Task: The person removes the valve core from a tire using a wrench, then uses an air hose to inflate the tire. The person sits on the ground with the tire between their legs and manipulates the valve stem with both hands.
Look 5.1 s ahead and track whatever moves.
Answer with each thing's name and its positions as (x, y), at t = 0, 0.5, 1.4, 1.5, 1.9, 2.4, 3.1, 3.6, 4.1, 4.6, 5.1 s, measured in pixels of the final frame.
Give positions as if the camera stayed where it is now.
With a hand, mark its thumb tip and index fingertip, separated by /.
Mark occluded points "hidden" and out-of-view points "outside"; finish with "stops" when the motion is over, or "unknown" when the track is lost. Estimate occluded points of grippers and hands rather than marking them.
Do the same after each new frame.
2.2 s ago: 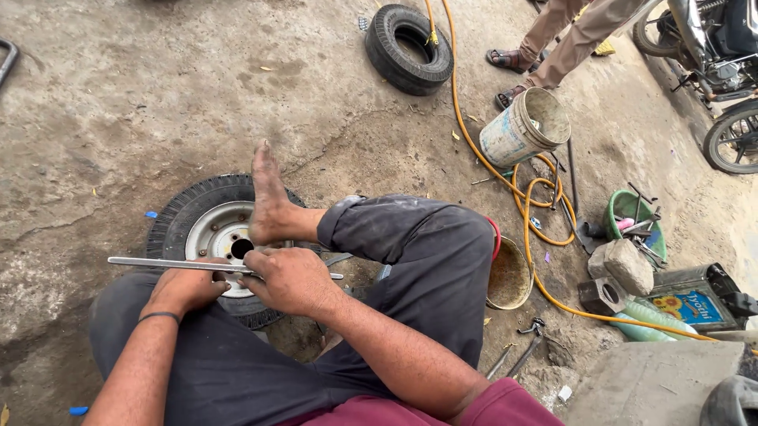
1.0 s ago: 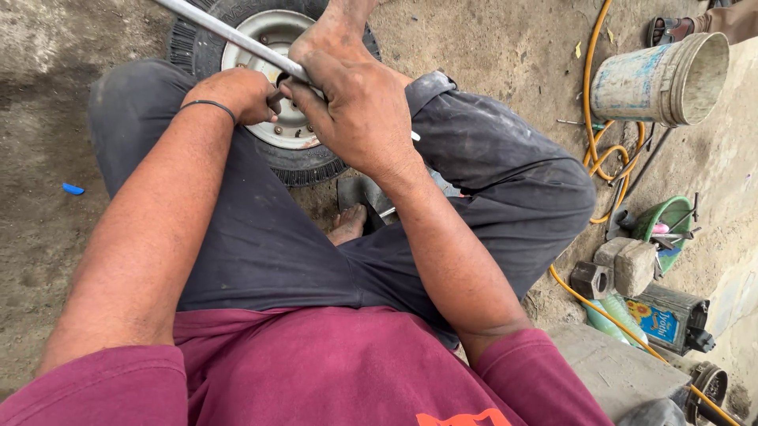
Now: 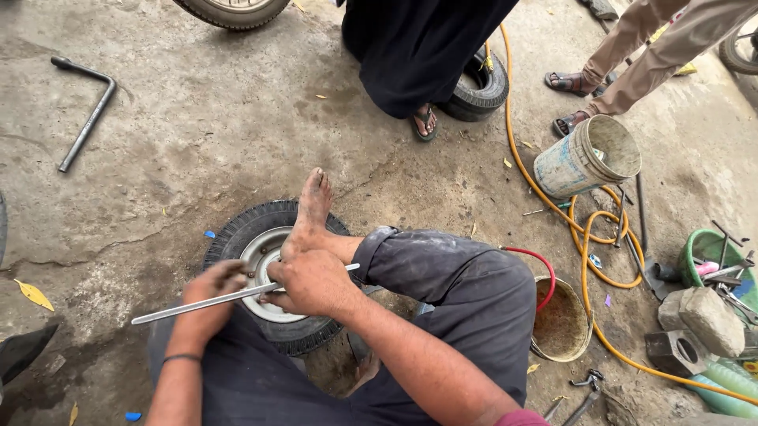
metal T-handle socket wrench: (243, 293) (248, 286) (230, 293) (227, 293) (247, 288) (253, 288) (230, 287) (233, 292) (213, 262) (229, 240) (233, 243)
left hand: (235, 279)/(241, 267) (161, 261)/(166, 255) (161, 266)/(157, 270) (161, 266)/(157, 270) (165, 266)/(158, 272) (169, 262)/(163, 269) (147, 248)/(138, 264) (152, 286)/(164, 285) (254, 269)/(257, 266) (248, 271)/(255, 258) unknown
right hand: (266, 304)/(281, 280) (264, 298)/(286, 275) (248, 302)/(269, 277) (255, 298)/(275, 274) (292, 285)/(317, 267) (295, 291)/(321, 274) (281, 307)/(295, 300) (256, 296)/(269, 285) (222, 255)/(237, 243) (239, 251)/(254, 239) (258, 269)/(263, 268)

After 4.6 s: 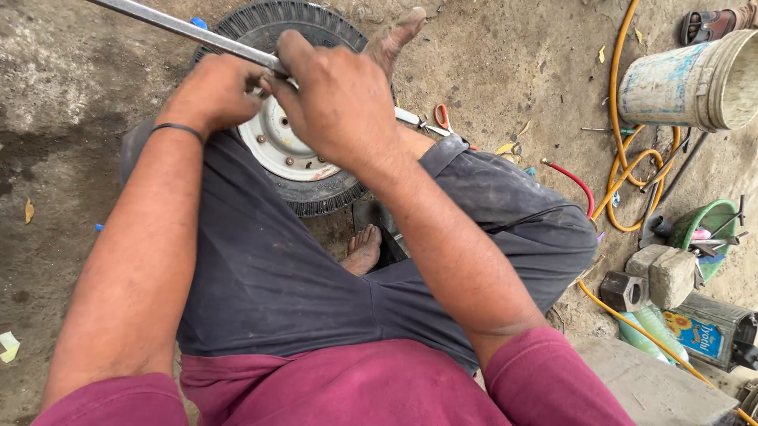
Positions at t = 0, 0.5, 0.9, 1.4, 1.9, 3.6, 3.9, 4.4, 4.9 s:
metal T-handle socket wrench: (243, 51) (261, 68) (222, 94) (417, 30) (431, 45) (213, 68) (246, 95) (215, 101) (202, 97)
right hand: (267, 85)/(292, 72) (293, 125)/(299, 123) (250, 127)/(259, 90) (441, 9)/(447, 21) (459, 25)/(462, 35) unknown

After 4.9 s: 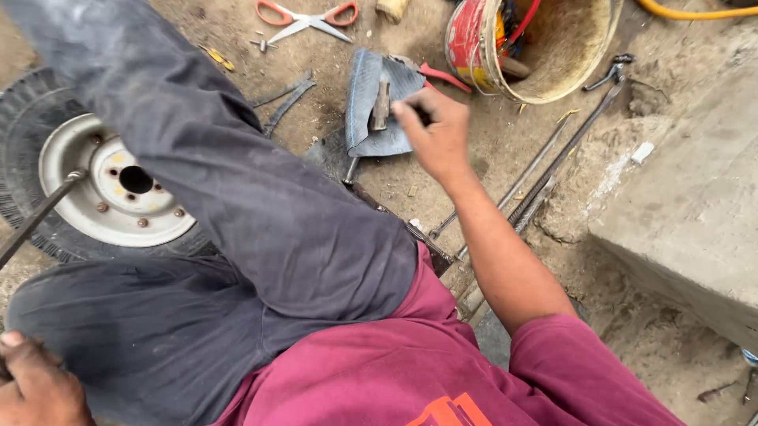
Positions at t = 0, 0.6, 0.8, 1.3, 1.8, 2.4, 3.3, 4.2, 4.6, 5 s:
metal T-handle socket wrench: (26, 231) (26, 264) (34, 240) (13, 231) outside stops
left hand: (14, 348)/(50, 356) (7, 353)/(38, 364) (12, 354)/(38, 363) (35, 343)/(31, 342) (64, 274)/(48, 278) (167, 207)/(167, 190) (179, 204)/(182, 179) stops
right hand: (397, 104)/(402, 109) (263, 49)/(261, 30) (279, 37)/(279, 28) outside outside/(141, 11) (177, 187)/(171, 178) (186, 176)/(165, 168) (171, 174)/(165, 168) stops

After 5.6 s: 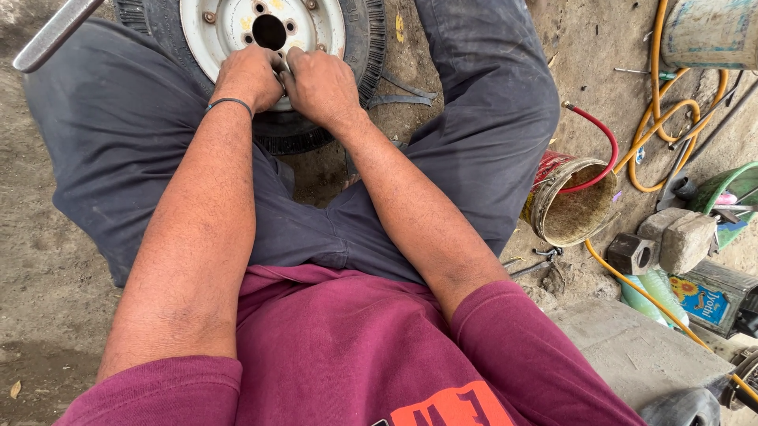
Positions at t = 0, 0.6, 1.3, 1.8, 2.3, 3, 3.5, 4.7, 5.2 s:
right hand: (282, 66)/(296, 66) (283, 63)/(293, 66) (280, 66)/(288, 66) (287, 72)/(296, 63) (278, 68)/(291, 62) (287, 69)/(290, 70) (282, 71)/(278, 70) (277, 71)/(293, 66) (277, 74)/(290, 65)

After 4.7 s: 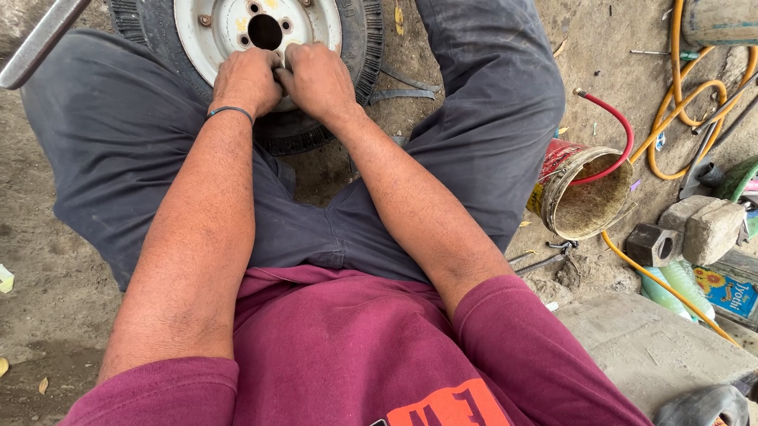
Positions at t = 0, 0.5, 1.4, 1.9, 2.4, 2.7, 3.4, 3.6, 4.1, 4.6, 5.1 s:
left hand: (275, 88)/(281, 74) (275, 84)/(287, 66) (269, 87)/(281, 72) (268, 52)/(276, 68) (270, 86)/(283, 71) (271, 86)/(278, 74) (272, 84)/(274, 72) (274, 82)/(275, 70) (271, 82)/(274, 73) (266, 80)/(268, 75) (280, 79)/(278, 70)
right hand: (276, 69)/(292, 63) (275, 72)/(288, 62) (278, 81)/(282, 70) (281, 71)/(284, 67) (280, 81)/(279, 62) (291, 74)/(279, 55) (279, 70)/(276, 49) (289, 74)/(283, 56) (290, 75)/(292, 65) (294, 71)/(297, 64) (284, 63)/(281, 54)

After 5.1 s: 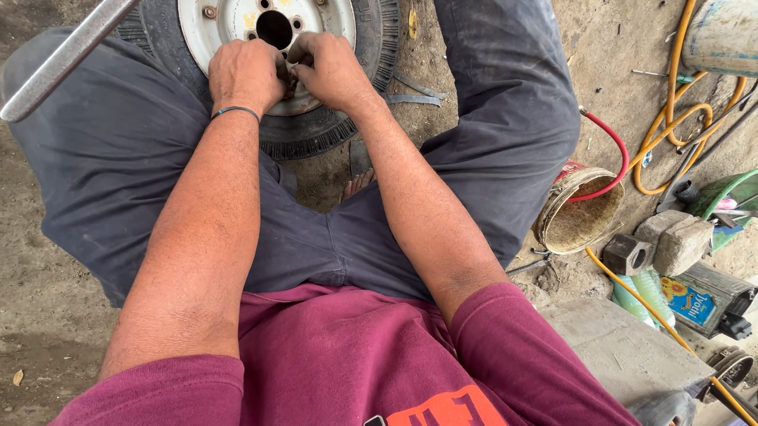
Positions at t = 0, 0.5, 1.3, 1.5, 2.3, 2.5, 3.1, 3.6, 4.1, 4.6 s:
left hand: (285, 78)/(283, 68) (283, 83)/(281, 71) (280, 80)/(280, 67) (282, 84)/(282, 71) (264, 68)/(270, 71) (257, 70)/(256, 66) (266, 93)/(271, 82) (244, 84)/(245, 85) (245, 83)/(242, 81) (270, 83)/(254, 68)
right hand: (291, 62)/(288, 52) (290, 62)/(300, 60) (286, 62)/(297, 53) (290, 73)/(302, 67) (291, 66)/(297, 64) (285, 70)/(290, 51) (570, 109)/(564, 106) (437, 181)/(438, 185) (465, 171)/(475, 171) (681, 60)/(669, 44)

